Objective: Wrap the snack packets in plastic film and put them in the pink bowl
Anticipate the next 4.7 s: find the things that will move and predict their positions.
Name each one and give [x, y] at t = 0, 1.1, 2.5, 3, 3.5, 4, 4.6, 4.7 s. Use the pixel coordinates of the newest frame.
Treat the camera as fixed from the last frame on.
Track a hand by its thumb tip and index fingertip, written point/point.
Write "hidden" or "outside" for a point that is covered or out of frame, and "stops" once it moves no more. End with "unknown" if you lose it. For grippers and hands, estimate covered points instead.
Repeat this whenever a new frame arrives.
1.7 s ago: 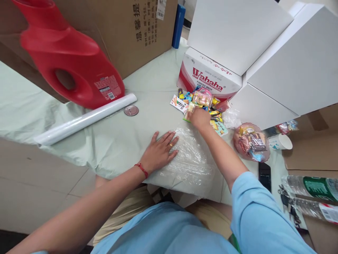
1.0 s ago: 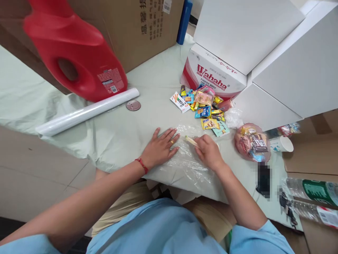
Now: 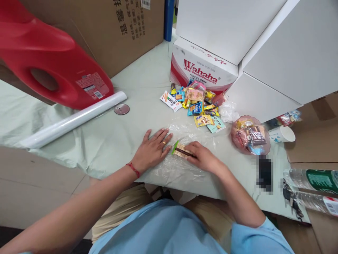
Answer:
green-edged cracker packet: [183, 151] [174, 156] stops
blue biscuit packet: [180, 96] [180, 96] [189, 155] [179, 156] [175, 157] [177, 160] [179, 162] [179, 162]
blue biscuit packet: [195, 109] [195, 109] [195, 109] [195, 109] [195, 109] [195, 109] [174, 126] [180, 120]
pink snack packet: [195, 93] [190, 114] [190, 124] stops
left hand: [170, 147]/[174, 135] [169, 146]/[173, 136] [164, 154]/[169, 143] [163, 156]/[167, 143] stops
right hand: [185, 156]/[182, 149] [197, 118]/[192, 117] [193, 157]/[191, 149] [177, 164]/[177, 149] [175, 163]/[173, 148] [177, 168]/[175, 153] [172, 132]/[170, 127] [179, 125]/[177, 121]

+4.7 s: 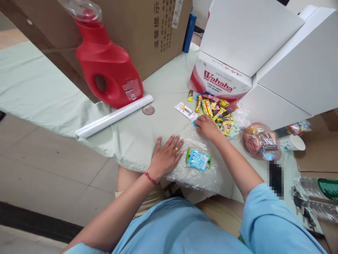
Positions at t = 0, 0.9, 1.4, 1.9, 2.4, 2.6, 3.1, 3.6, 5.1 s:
clear plastic film sheet: [194, 166] [189, 159] [192, 158] [191, 158] [190, 157] [190, 155] [190, 160] [194, 146] [192, 150]
green-edged cracker packet: [198, 161] [188, 156] [188, 152] [193, 151] [187, 150] [187, 150] [197, 155] [197, 155] [193, 150]
blue biscuit packet: [198, 159] [193, 156] [194, 153] [199, 152] [192, 151] [191, 151] [197, 153] [197, 153] [192, 149]
blue biscuit packet: [196, 123] [205, 120] stops
left hand: [182, 152]/[184, 141] [171, 154]/[173, 143] [172, 154]/[174, 142] unknown
right hand: [196, 127]/[193, 124] [196, 165]/[193, 151] [196, 161]/[193, 150] [200, 159]/[198, 148] [193, 159]/[191, 147] [193, 160]/[190, 147] [205, 188]/[204, 170] [216, 160]/[211, 163] [197, 156]/[194, 154]

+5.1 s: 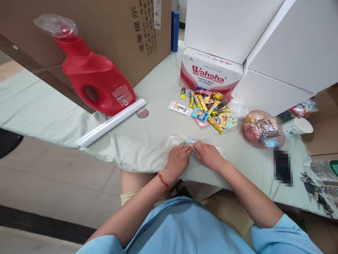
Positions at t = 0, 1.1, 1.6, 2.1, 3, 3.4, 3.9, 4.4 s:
clear plastic film sheet: [191, 146] [201, 148] [202, 150] [202, 152] [198, 145] [203, 145] [202, 143] [199, 167]
green-edged cracker packet: [190, 146] [198, 148] [197, 149] [198, 149] [197, 146] [202, 145] [202, 143] [199, 169]
blue biscuit packet: [190, 145] [196, 147] [196, 148] [198, 148] [194, 144] [200, 144] [200, 142] [194, 159]
left hand: [188, 152]/[193, 150] [189, 151]/[190, 148] [195, 163]/[201, 152] [196, 163]/[201, 153] [167, 161]/[172, 158] [174, 156]/[177, 154] [173, 157]/[176, 154] [202, 165]/[200, 156]
right hand: [195, 151]/[192, 150] [190, 163]/[185, 157] [222, 152]/[222, 150] [212, 149]/[212, 148] [182, 151]/[185, 146] [185, 153]/[192, 149] [194, 150]/[194, 146] [205, 160]/[203, 157]

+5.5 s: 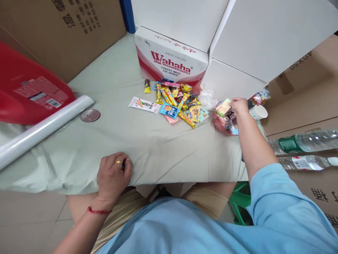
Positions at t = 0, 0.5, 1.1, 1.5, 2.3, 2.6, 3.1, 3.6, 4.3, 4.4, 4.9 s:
clear plastic film sheet: [207, 98] [207, 98] [206, 99] [205, 96] [190, 157] [175, 164] [173, 170] [179, 161] [172, 162] [171, 162] [159, 155]
left hand: [129, 159]/[130, 158] [128, 160]/[131, 159] [128, 160]/[131, 160] [128, 160]/[131, 161] [181, 163]/[180, 163] [161, 155]/[162, 160] [170, 161]/[165, 162] [148, 152]/[144, 155] [154, 164]/[154, 163] [151, 157]/[154, 163] [126, 150]/[126, 155]
right hand: [227, 103]/[227, 101] [225, 105]/[225, 108] [210, 92]/[214, 91] [210, 100]/[213, 102] [190, 163]/[192, 164] [192, 163]/[192, 160] [183, 165]/[182, 158] [209, 161]/[205, 161] [163, 150]/[164, 146] [162, 152]/[162, 151] [195, 171]/[189, 174]

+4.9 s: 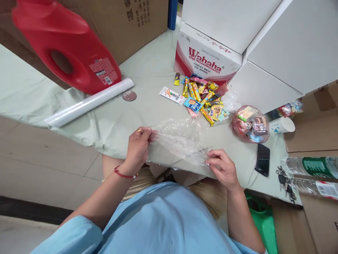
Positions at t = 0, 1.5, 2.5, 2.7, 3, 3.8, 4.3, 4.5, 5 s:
blue biscuit packet: [192, 104] [192, 104] [192, 104] [192, 104] [192, 104] [192, 104] [192, 104] [192, 104] [187, 117]
pink snack packet: [193, 113] [193, 113] [193, 113] [193, 113] [191, 112] [188, 146] stops
clear plastic film sheet: [181, 140] [188, 144] [186, 149] stops
left hand: [155, 129]/[153, 134] [170, 140]/[172, 129] [170, 137]/[174, 127] [170, 137]/[175, 126] [170, 137]/[174, 127] [170, 137]/[175, 126] [170, 136]/[173, 125] stops
right hand: [209, 163]/[203, 164] [205, 153]/[209, 143] [210, 153]/[208, 145] [213, 135]/[211, 132] [190, 114]/[197, 108] [191, 152]/[191, 145] [187, 145]/[185, 142] [191, 120]/[189, 117] [191, 113]/[188, 113]

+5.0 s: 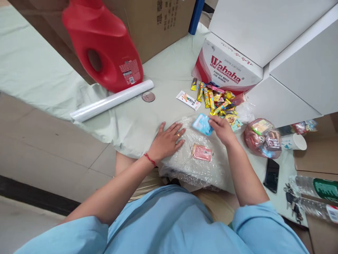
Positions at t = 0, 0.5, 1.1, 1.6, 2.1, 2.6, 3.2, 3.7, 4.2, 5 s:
blue biscuit packet: [203, 125] [200, 152] [202, 152] [199, 151] [198, 152] [199, 152] [204, 154] [203, 150] [196, 151] [197, 151]
clear plastic film sheet: [193, 155] [193, 155] [193, 155] [193, 148] [194, 150] [197, 154] [197, 156] [194, 160] stops
left hand: [184, 140]/[186, 131] [183, 140]/[186, 131] [176, 144]/[184, 135] [169, 150]/[172, 150] [173, 153]/[174, 145] [171, 157]/[177, 142] [170, 159]/[177, 142] [170, 162]/[177, 140] [171, 162]/[177, 139] [170, 153]/[175, 138]
right hand: [208, 122]/[203, 121] [204, 148]/[200, 145] [231, 172]/[227, 172] [198, 157]/[197, 144] [200, 160]/[196, 146] [201, 160]/[197, 147] [206, 161]/[200, 149] [204, 157]/[198, 145] [197, 160]/[193, 147] [195, 161]/[194, 147]

